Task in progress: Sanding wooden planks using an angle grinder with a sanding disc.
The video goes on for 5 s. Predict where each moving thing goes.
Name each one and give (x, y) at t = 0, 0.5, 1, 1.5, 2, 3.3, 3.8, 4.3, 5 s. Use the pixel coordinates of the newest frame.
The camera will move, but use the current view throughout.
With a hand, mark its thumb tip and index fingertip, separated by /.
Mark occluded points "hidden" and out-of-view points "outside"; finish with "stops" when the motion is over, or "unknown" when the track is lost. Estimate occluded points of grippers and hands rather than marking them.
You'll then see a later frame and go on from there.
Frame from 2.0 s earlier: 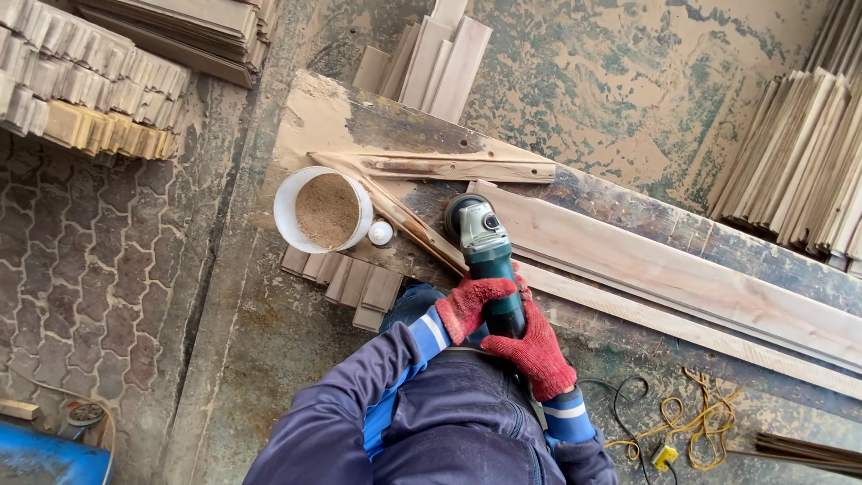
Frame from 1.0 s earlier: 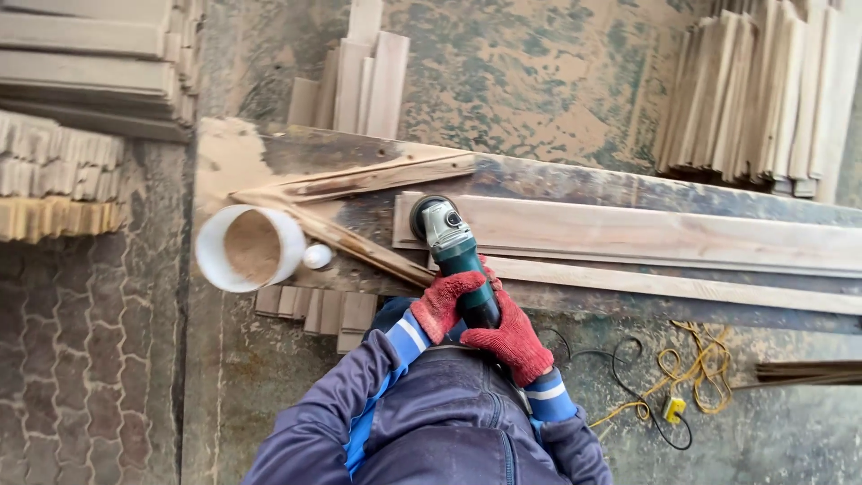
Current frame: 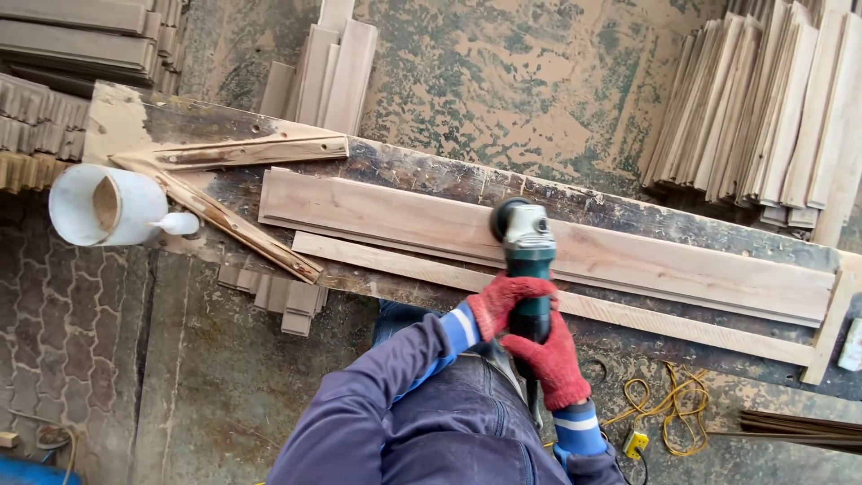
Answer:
teal angle grinder with sanding disc: (529, 265) (530, 267) (471, 281) (501, 278) (494, 280) (533, 271) (457, 255) (371, 243) (502, 276)
left hand: (545, 291)/(552, 281) (543, 291)/(549, 283) (485, 309)/(494, 295) (507, 305)/(514, 301) (504, 308)/(511, 302) (541, 293)/(547, 288) (466, 279)/(475, 273) (404, 251)/(407, 246) (509, 305)/(517, 300)
right hand: (509, 343)/(525, 315) (504, 344)/(523, 318) (453, 360)/(477, 330) (467, 352)/(487, 330) (466, 352)/(486, 331) (501, 339)/(517, 323) (439, 331)/(459, 305) (360, 318)/(398, 285) (473, 347)/(492, 330)

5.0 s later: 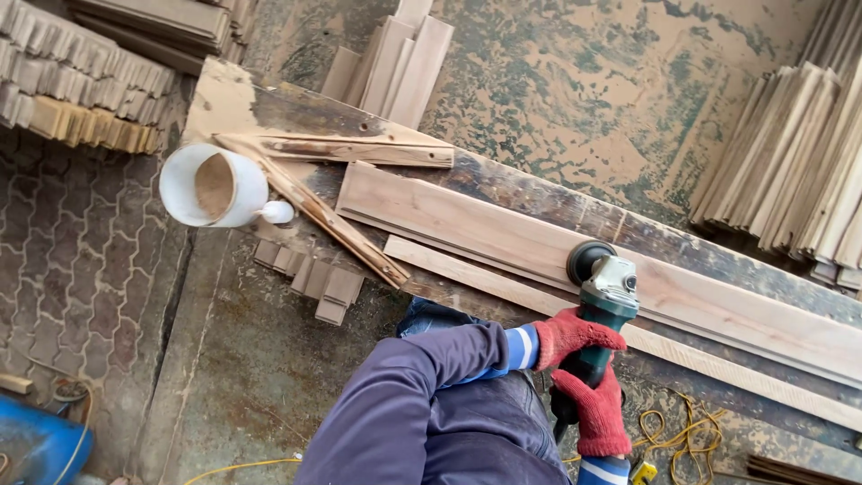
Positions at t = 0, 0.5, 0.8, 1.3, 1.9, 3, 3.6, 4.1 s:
teal angle grinder with sanding disc: (602, 313) (464, 247) (451, 245) (494, 260) (519, 260) (483, 269) (642, 338) (595, 323)
left hand: (617, 345)/(616, 338) (499, 264)/(496, 254) (486, 257)/(483, 248) (517, 281)/(514, 268) (545, 282)/(542, 271) (518, 288)/(508, 276) (658, 369)/(651, 358) (608, 354)/(605, 344)
right hand: (562, 377)/(576, 362) (449, 327)/(481, 293) (439, 325)/(470, 289) (465, 339)/(495, 310) (489, 335)/(519, 310) (460, 341)/(492, 312) (597, 397)/(606, 380) (555, 386)/(565, 370)

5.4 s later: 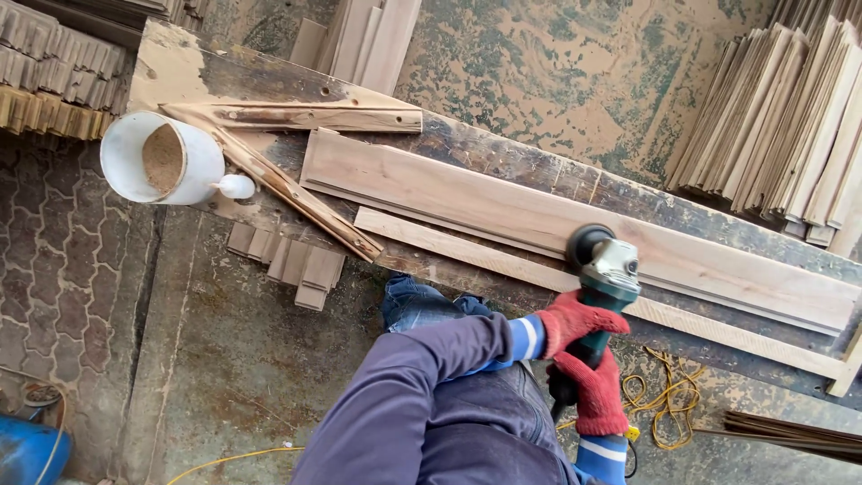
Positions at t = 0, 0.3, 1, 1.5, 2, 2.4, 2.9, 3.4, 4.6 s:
teal angle grinder with sanding disc: (602, 299) (579, 286) (381, 219) (536, 269) (524, 257) (461, 230) (620, 273) (612, 282) (630, 298)
long wide grooved wooden plank: (560, 226) (560, 226) (560, 226) (560, 226) (560, 226) (560, 226) (560, 226) (560, 226) (589, 216)
left hand: (617, 325)/(613, 314) (595, 312)/(592, 301) (419, 234)/(415, 222) (560, 297)/(551, 280) (545, 278)/(541, 269) (502, 241)/(491, 235) (642, 294)/(623, 279) (529, 232)/(528, 222) (481, 185)/(464, 143)
right hand: (561, 360)/(568, 347) (548, 352)/(557, 334) (373, 299)/(403, 261) (492, 339)/(518, 320) (488, 329)/(509, 306) (441, 304)/(470, 270) (568, 329)/(588, 321) (567, 322)/(585, 300) (590, 320)/(611, 310)

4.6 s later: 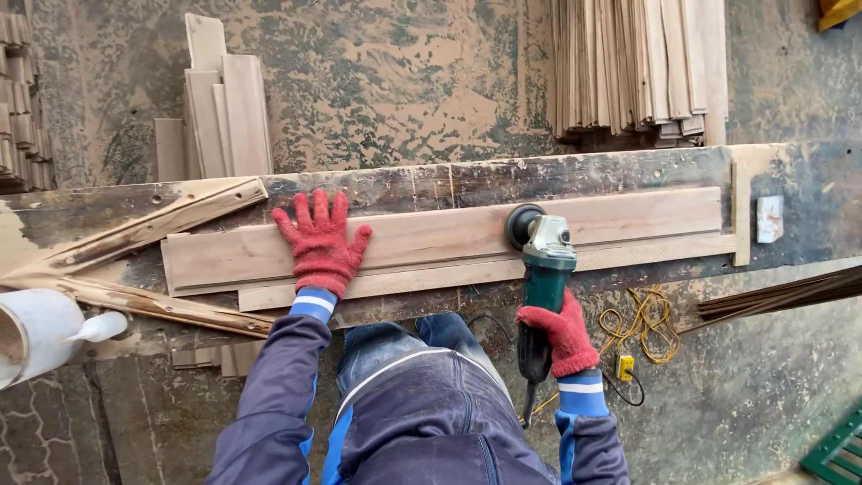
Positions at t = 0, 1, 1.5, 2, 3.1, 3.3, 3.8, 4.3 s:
teal angle grinder with sanding disc: (547, 275) (516, 256) (480, 256) (572, 259) (480, 280) (520, 267) (452, 255) (466, 251)
long wide grooved wooden plank: (451, 234) (455, 232) (441, 234) (445, 234) (442, 231) (448, 231) (479, 224) (429, 233)
left hand: (371, 227)/(341, 195) (369, 225)/(347, 197) (361, 224)/(345, 197) stops
right hand: (519, 311)/(537, 291) (482, 289)/(510, 268) (447, 292)/(475, 269) (534, 286)/(558, 272) (454, 315)/(481, 284) (489, 301)/(513, 276) (426, 294)/(455, 259) (432, 288)/(458, 259)

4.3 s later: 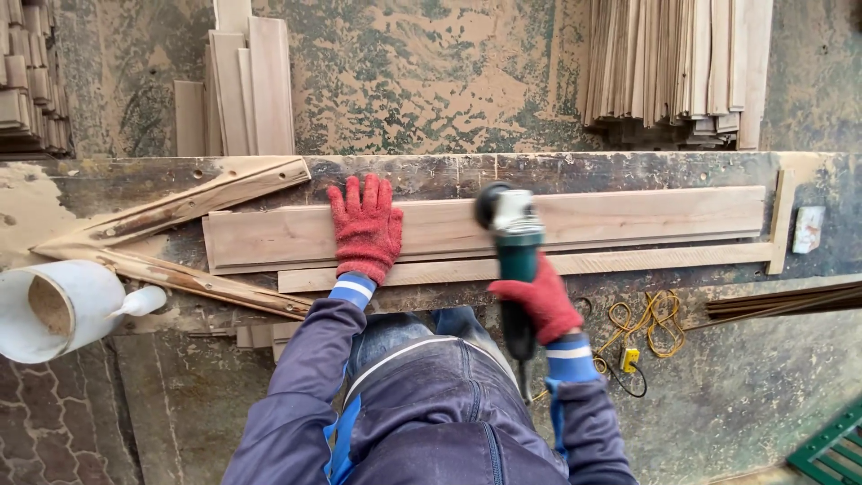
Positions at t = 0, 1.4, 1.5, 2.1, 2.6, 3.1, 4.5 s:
teal angle grinder with sanding disc: (517, 251) (513, 254) (495, 259) (604, 269) (541, 274) (565, 250) (580, 260)
long wide grooved wooden plank: (471, 226) (473, 223) (517, 221) (499, 223) stops
left hand: (399, 213)/(385, 182) (396, 210)/(386, 182) (397, 211)/(386, 182) (398, 209)/(395, 183) (397, 209)/(393, 183) (393, 210)/(389, 183) (373, 214)/(375, 189)
right hand: (482, 287)/(506, 257) (474, 292)/(501, 260) (466, 298)/(492, 265) (561, 291)/(589, 272) (510, 310)/(535, 281) (530, 283)/(553, 258) (539, 288)/(564, 269)

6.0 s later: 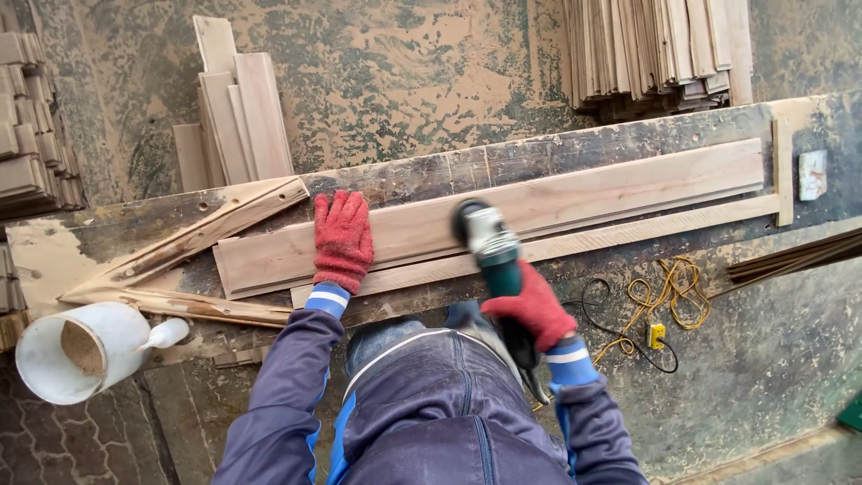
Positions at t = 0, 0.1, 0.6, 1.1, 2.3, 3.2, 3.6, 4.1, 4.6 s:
teal angle grinder with sanding disc: (500, 267) (552, 253) (616, 247) (588, 238) (680, 203) (663, 239) (521, 267) (648, 244) (500, 270)
long wide grooved wooden plank: (509, 212) (496, 215) (498, 213) (502, 204) (500, 208) (496, 211) (513, 199) (491, 214) (505, 202)
right hand: (478, 310)/(496, 272) (523, 292)/(542, 263) (585, 281)/(604, 259) (561, 278)/(579, 246) (647, 234)/(662, 216) (627, 267)/(647, 249) (505, 308)/(520, 269) (610, 271)/(631, 255) (485, 315)/(498, 272)

